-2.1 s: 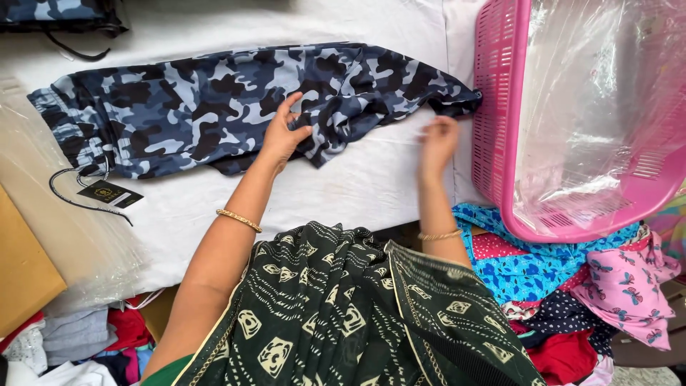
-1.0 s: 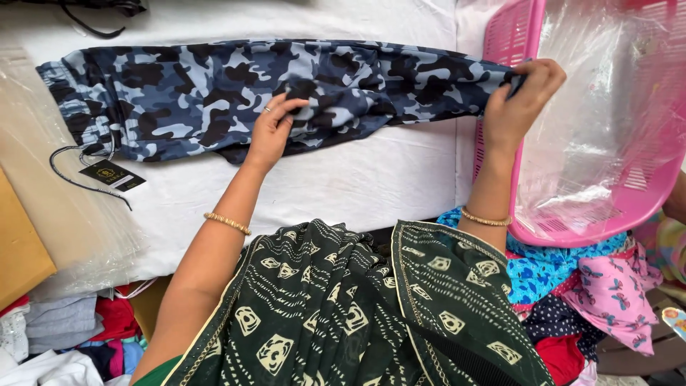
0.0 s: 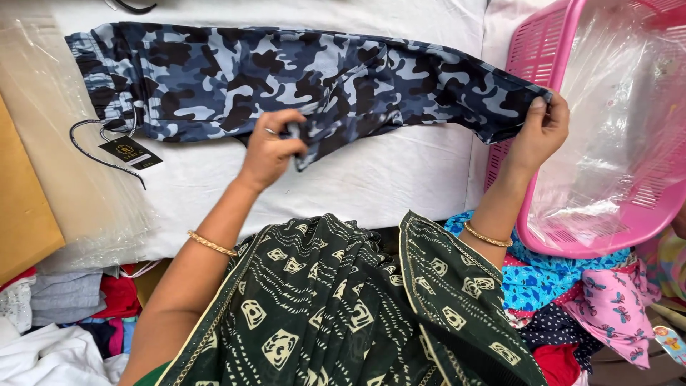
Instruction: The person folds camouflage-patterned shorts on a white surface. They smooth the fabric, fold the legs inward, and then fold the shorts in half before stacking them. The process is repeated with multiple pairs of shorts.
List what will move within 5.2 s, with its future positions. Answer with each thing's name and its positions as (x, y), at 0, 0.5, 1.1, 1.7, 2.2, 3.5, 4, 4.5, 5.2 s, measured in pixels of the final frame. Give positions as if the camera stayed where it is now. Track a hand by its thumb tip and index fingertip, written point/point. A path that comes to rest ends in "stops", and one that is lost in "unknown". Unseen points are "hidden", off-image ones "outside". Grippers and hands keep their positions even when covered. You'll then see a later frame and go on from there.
blue camouflage pants: (289, 86) (244, 89) (259, 89) (309, 74) (315, 81) (311, 81) (314, 79) (308, 77) (307, 78)
left hand: (299, 146)/(302, 152) (263, 135)/(255, 119) (290, 110)/(292, 84) (412, 101)/(424, 70) (424, 89)/(431, 52) (399, 67)/(400, 36) (338, 28)/(337, 29) (381, 75)/(377, 35) (419, 104)/(430, 70)
right hand: (540, 98)/(540, 91) (291, 130)/(287, 111) (452, 112)/(453, 95) (559, 64)/(573, 64) (514, 81)/(517, 67) (465, 47)/(468, 39) (476, 38)/(480, 35) (413, 66)/(432, 35) (493, 79)/(523, 66)

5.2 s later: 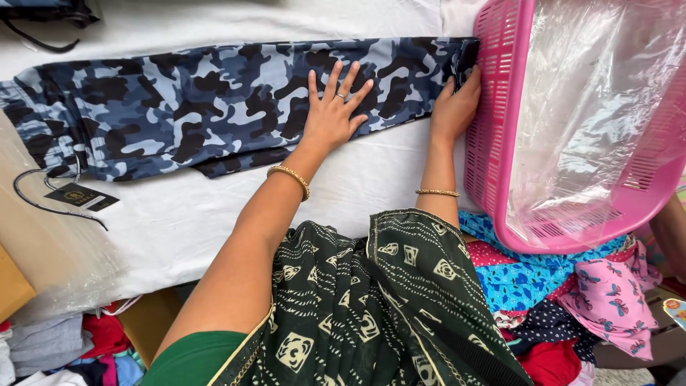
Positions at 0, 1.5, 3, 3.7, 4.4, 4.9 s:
blue camouflage pants: (241, 105) (209, 115) (186, 110) (185, 104) (200, 101) (199, 105)
left hand: (368, 118)/(372, 81) (288, 97)/(297, 95) (242, 100)/(242, 85) (228, 106)/(213, 75) (240, 110)/(222, 75) (225, 108)/(206, 73)
right hand: (447, 81)/(477, 64) (301, 117)/(319, 96) (354, 90)/(362, 62) (240, 107)/(235, 75) (335, 73)/(355, 42) (339, 76)/(349, 59)

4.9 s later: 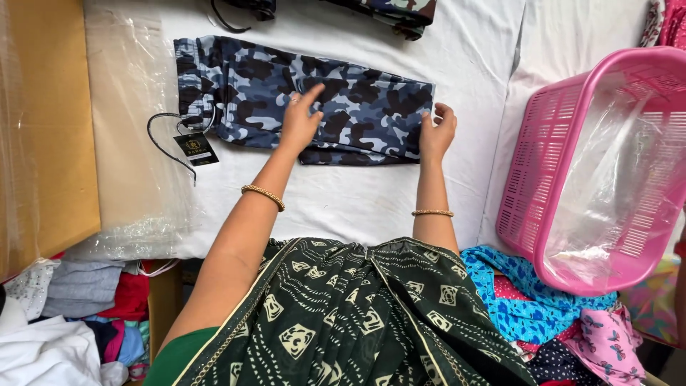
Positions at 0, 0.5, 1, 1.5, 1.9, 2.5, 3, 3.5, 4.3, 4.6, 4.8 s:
blue camouflage pants: (300, 105) (294, 104) (293, 107) (293, 107) (293, 104) (299, 106) (301, 110) (297, 111) (267, 93) (254, 89) (251, 93)
left hand: (321, 113)/(320, 82) (334, 88)/(351, 86) (308, 105)/(310, 98) (340, 102)/(347, 93) (323, 97)/(325, 87) (325, 104)/(329, 81) (348, 123)/(351, 91) (349, 121)/(350, 91) (243, 73)/(236, 52) (198, 71)/(183, 44) (192, 74)/(187, 27)
right hand: (421, 114)/(433, 104) (401, 115)/(413, 94) (370, 138)/(379, 115) (342, 148)/(346, 139) (387, 140)/(399, 124) (389, 150)/(399, 139) (360, 117)/(378, 92) (422, 124)/(447, 110) (304, 124)/(301, 112) (304, 114)/(302, 105) (300, 94)/(301, 75)

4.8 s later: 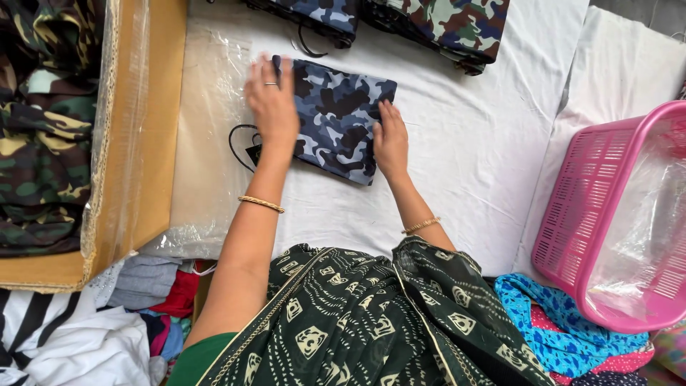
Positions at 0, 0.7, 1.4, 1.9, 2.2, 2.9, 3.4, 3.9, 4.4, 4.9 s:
blue camouflage pants: (330, 120) (328, 125) (334, 110) (336, 77) outside outside outside outside outside outside
left hand: (279, 99)/(283, 59) (314, 104)/(308, 70) (294, 106)/(276, 91) (292, 71)/(286, 53) outside outside outside outside (361, 52)/(351, 13) (289, 66)/(267, 36)
right hand: (375, 124)/(378, 107) (356, 114)/(372, 87) (367, 130)/(373, 121) (378, 92)/(395, 63) outside outside (392, 126)/(399, 102) (395, 123)/(399, 99) (388, 120)/(392, 95) (376, 190)/(372, 166)

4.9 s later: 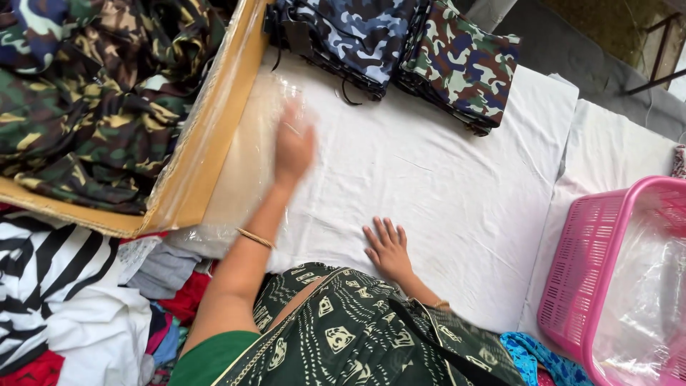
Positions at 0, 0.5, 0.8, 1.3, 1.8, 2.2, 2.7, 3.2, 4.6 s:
green and tan camouflage pants: hidden (179, 7) (397, 150) (434, 228) (368, 219) (441, 184) (409, 224) (420, 219) (429, 223)
left hand: (310, 130)/(297, 105) (210, 34)/(210, 37) (440, 234)/(451, 229) (385, 210)/(382, 196) (359, 188)/(354, 171) (359, 151)/(355, 138) (301, 184)/(292, 171) (314, 184)/(303, 167) (345, 170)/(336, 154)
right hand: (366, 248)/(364, 226) (364, 247)/(366, 224) (389, 219)/(387, 204) (444, 244)/(446, 236) (395, 284)/(386, 268) (533, 261)/(543, 254) (459, 259)/(466, 249) (382, 235)/(385, 215) (359, 232)/(355, 221)

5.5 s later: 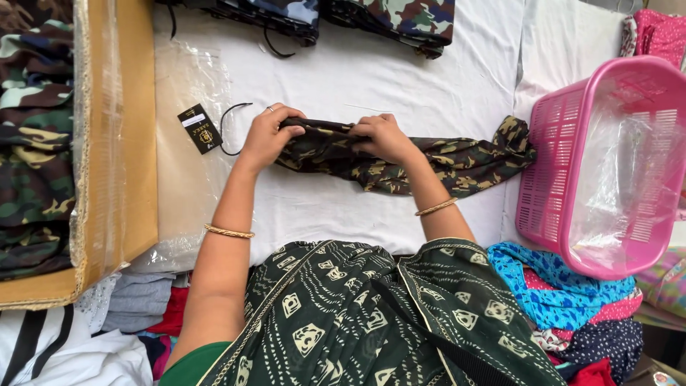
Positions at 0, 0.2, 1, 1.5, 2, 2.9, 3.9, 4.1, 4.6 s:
green and tan camouflage pants: (402, 161) (404, 160) (401, 162) (402, 162) (404, 161) (403, 164) (369, 155) (368, 156) (361, 152)
left hand: (298, 126)/(301, 117) (278, 100)/(277, 95) (302, 203)/(313, 198) (306, 150)/(300, 145) (272, 136)/(275, 133) (298, 145)/(300, 142) (228, 122)/(228, 124) (222, 120)/(222, 124) (205, 111)/(203, 115)
right hand: (353, 148)/(352, 137) (377, 149)/(372, 139) (325, 126)/(321, 106) (331, 151)/(319, 141) (361, 141)/(356, 128) (333, 157)/(316, 147) (407, 150)/(403, 143) (399, 158)/(401, 147) (435, 164)/(436, 160)

